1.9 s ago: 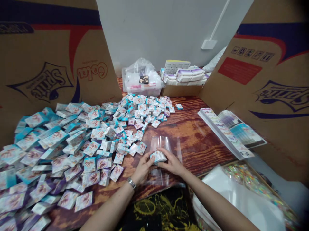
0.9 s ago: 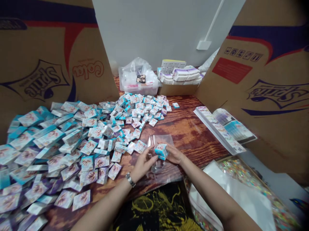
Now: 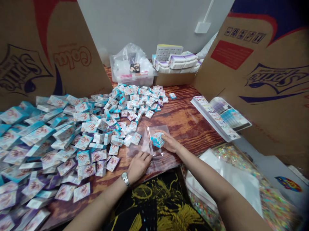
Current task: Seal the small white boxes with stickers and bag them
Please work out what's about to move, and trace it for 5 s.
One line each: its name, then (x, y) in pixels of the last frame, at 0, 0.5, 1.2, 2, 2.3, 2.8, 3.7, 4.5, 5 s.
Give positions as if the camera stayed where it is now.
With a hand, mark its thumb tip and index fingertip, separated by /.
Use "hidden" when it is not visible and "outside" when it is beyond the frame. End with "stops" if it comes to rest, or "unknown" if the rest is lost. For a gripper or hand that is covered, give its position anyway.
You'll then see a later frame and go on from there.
stack of small white and blue boxes: (157, 139) (165, 158) (167, 158) (164, 160) (163, 150) (164, 146) (163, 142) (167, 145) (168, 146)
clear plastic bag: (151, 149) (153, 143) (151, 147) (151, 146) (153, 142) (154, 142) (154, 142) (157, 143) (158, 146)
left hand: (150, 162)/(153, 158) (149, 156)/(150, 156) (149, 158)/(151, 153) (148, 156)/(154, 146) (149, 157)/(159, 143) (153, 159)/(161, 139) (151, 156)/(163, 143) (152, 154)/(161, 137) (153, 154)/(163, 136)
right hand: (162, 136)/(157, 132) (169, 154)/(163, 148) (169, 155)/(162, 149) (166, 161)/(161, 152) (162, 154)/(163, 143) (162, 150)/(166, 138) (161, 148)/(159, 133) (168, 151)/(168, 141) (169, 156)/(171, 147)

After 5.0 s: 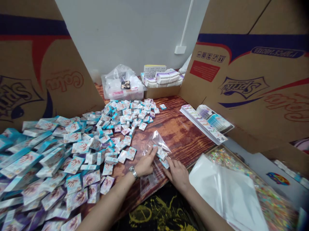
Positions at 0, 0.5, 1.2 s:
stack of small white and blue boxes: (163, 157) (158, 154) (161, 152)
right hand: (165, 167)/(166, 158) (157, 158)/(158, 147) (161, 153)/(163, 142)

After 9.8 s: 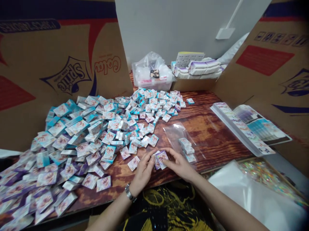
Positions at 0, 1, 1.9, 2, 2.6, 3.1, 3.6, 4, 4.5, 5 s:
stack of small white and purple boxes: (160, 160) (160, 163) (158, 160) (159, 162) (161, 164) (163, 169) (196, 190) (211, 185) (206, 168) (201, 172)
left hand: (154, 158)/(157, 150) (160, 166)/(160, 155) (153, 156)/(149, 146) (154, 158)/(153, 149) (157, 160)/(156, 151) (156, 160)/(156, 150) (188, 167)/(185, 153) (183, 163)/(185, 159) (181, 160)/(181, 164) (179, 157)/(179, 163)
right hand: (162, 160)/(159, 150) (163, 169)/(159, 156) (165, 161)/(163, 152) (163, 164)/(160, 154) (165, 174)/(162, 157) (161, 175)/(156, 159) (197, 201)/(187, 177) (209, 190)/(204, 170) (208, 170)/(202, 156) (205, 173)/(194, 161)

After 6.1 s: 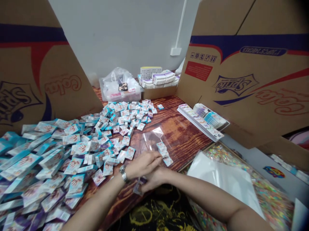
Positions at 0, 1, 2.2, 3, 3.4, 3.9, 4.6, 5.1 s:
stack of small white and blue boxes: (164, 153) (164, 153) (164, 153) (164, 153) (164, 153) (164, 153) (163, 147) (164, 148)
clear plastic bag: (154, 147) (152, 150) (150, 150) (149, 149) (152, 152) (151, 154) (152, 150) (152, 150)
stack of small white and purple boxes: (140, 186) (170, 166) (155, 157) (155, 156) (157, 160) (157, 165) (155, 154) (156, 155)
left hand: (157, 158)/(160, 159) (149, 159)/(151, 158) (150, 154)/(154, 152) (148, 156)/(155, 150) (153, 160)/(155, 149) (153, 162)/(157, 152) (157, 159)/(155, 149) (158, 160)/(155, 149)
right hand: (137, 192)/(132, 177) (172, 174)/(167, 159) (159, 162)/(157, 160) (156, 162)/(154, 155) (169, 162)/(168, 154) (164, 174)/(162, 167) (164, 159)/(162, 156) (168, 159)/(170, 154)

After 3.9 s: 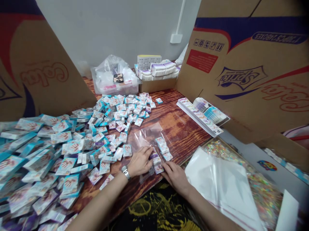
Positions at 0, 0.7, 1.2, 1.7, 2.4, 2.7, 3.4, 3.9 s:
stack of small white and blue boxes: (164, 149) (163, 144) (164, 144) (160, 136) (159, 136) (157, 134) (159, 133) (159, 135)
clear plastic bag: (149, 151) (151, 147) (151, 147) (148, 144) (149, 147) (147, 147) (148, 152) (147, 155)
stack of small white and purple boxes: (156, 162) (154, 151) (155, 152) (154, 150) (156, 150) (155, 148) (160, 157) (160, 157)
left hand: (152, 159)/(156, 149) (156, 157)/(154, 146) (156, 157)/(154, 146) (156, 156)/(155, 144) (157, 156)/(158, 141) (158, 150)/(157, 136) (152, 135)/(159, 130) (154, 137)/(158, 134)
right hand: (163, 171)/(161, 164) (163, 157)/(162, 154) (167, 156)/(169, 150) (161, 147)/(163, 140) (159, 143)/(161, 138) (160, 143)/(159, 138) (159, 141)/(161, 132) (158, 140)/(160, 132)

